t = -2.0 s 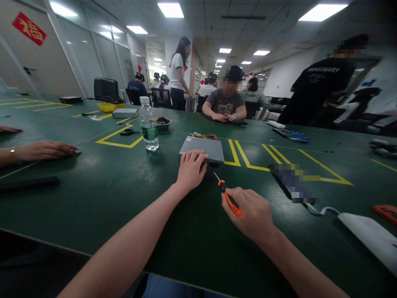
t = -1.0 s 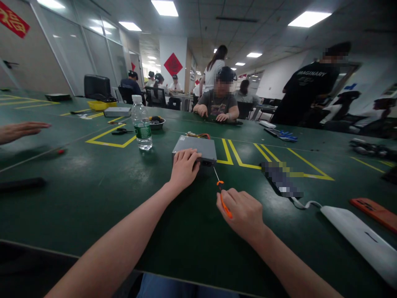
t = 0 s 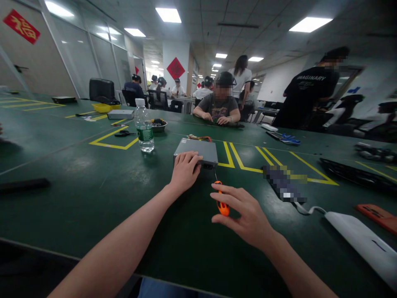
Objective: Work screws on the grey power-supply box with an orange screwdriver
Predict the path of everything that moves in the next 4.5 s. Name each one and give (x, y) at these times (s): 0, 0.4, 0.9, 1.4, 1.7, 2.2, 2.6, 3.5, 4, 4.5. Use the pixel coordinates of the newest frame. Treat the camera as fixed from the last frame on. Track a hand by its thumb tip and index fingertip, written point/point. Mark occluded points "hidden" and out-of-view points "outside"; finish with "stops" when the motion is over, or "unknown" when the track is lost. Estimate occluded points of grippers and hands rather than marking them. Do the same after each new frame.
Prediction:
right hand: (213, 219)/(210, 198) (220, 214)/(219, 198) (222, 205)/(217, 199) (218, 213)/(213, 199) (217, 209)/(214, 199) (227, 203)/(218, 198) (224, 202)/(218, 197) (219, 207)/(213, 198) (219, 196)/(221, 192) (223, 195)/(223, 190)

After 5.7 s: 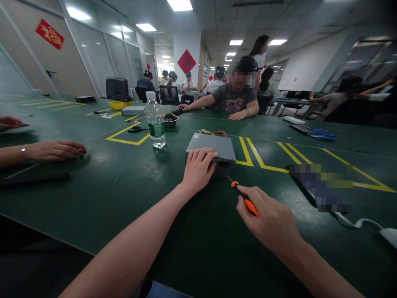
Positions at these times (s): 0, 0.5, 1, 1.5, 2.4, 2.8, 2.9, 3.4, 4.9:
orange and black screwdriver: (242, 195) (242, 191) (225, 195) (227, 194) (229, 192) (233, 190) (228, 189) (232, 191) (230, 189)
right hand: (242, 197)/(238, 189) (241, 194)/(239, 188) (226, 210)/(213, 201) (224, 209)/(214, 198) (226, 210)/(220, 197) (227, 206)/(225, 196) (227, 209)/(223, 197) (228, 206)/(222, 198) (227, 214)/(219, 197)

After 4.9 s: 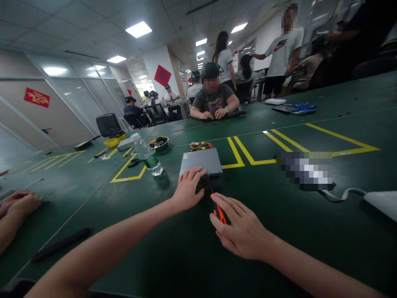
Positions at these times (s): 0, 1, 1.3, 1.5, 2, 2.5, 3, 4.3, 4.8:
orange and black screwdriver: (217, 208) (213, 213) (214, 219) (213, 218) (213, 217) (216, 215) (216, 216) (223, 205) (222, 206)
right hand: (219, 231)/(209, 219) (215, 237)/(207, 224) (213, 241)/(211, 223) (217, 238)/(206, 222) (215, 239)/(211, 225) (219, 233)/(215, 222) (218, 234)/(214, 225) (222, 214)/(221, 209) (223, 214)/(214, 213)

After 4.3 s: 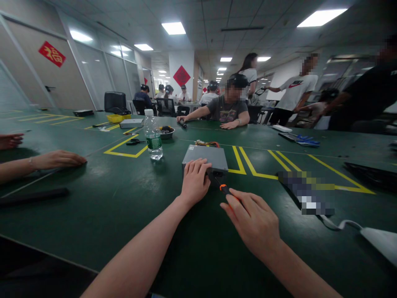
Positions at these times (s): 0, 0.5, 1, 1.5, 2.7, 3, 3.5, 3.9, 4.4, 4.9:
orange and black screwdriver: (228, 196) (227, 197) (226, 196) (222, 198) (221, 199) (218, 200) (220, 198) (223, 199) stops
right hand: (226, 205)/(226, 199) (225, 206)/(217, 202) (223, 204)/(221, 201) (221, 210)/(215, 206) (222, 208)/(221, 198) (219, 204)/(220, 202) (225, 207)/(217, 204) (228, 206)/(223, 205) (228, 203)/(224, 198) (225, 199)/(224, 197)

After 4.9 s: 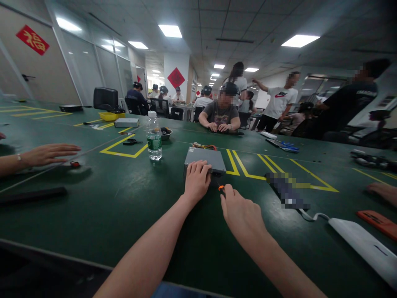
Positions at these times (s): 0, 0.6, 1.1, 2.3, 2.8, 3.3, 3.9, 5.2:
orange and black screwdriver: (225, 196) (222, 198) (222, 197) (222, 196) (223, 198) (225, 196) (231, 184) (223, 199)
right hand: (226, 196)/(225, 194) (226, 202)/(218, 193) (227, 203)/(219, 193) (220, 203)/(216, 198) (227, 204)/(218, 200) (229, 200)/(223, 199) (228, 184)/(227, 183) (230, 205)/(222, 200)

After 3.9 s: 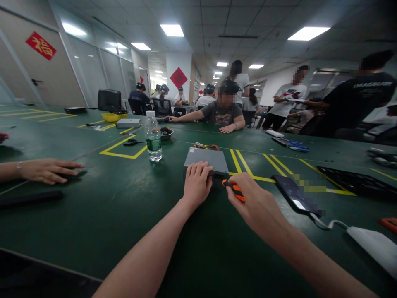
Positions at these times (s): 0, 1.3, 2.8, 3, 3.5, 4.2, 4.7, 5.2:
orange and black screwdriver: (233, 190) (225, 205) (229, 201) (224, 205) (228, 200) (229, 203) (227, 203) (224, 206)
right hand: (230, 189)/(229, 188) (232, 212)/(224, 207) (229, 209)/(228, 203) (224, 212)/(219, 206) (226, 207)/(226, 202) (228, 211)/(223, 205) (225, 208)/(221, 205) (222, 211)/(217, 208)

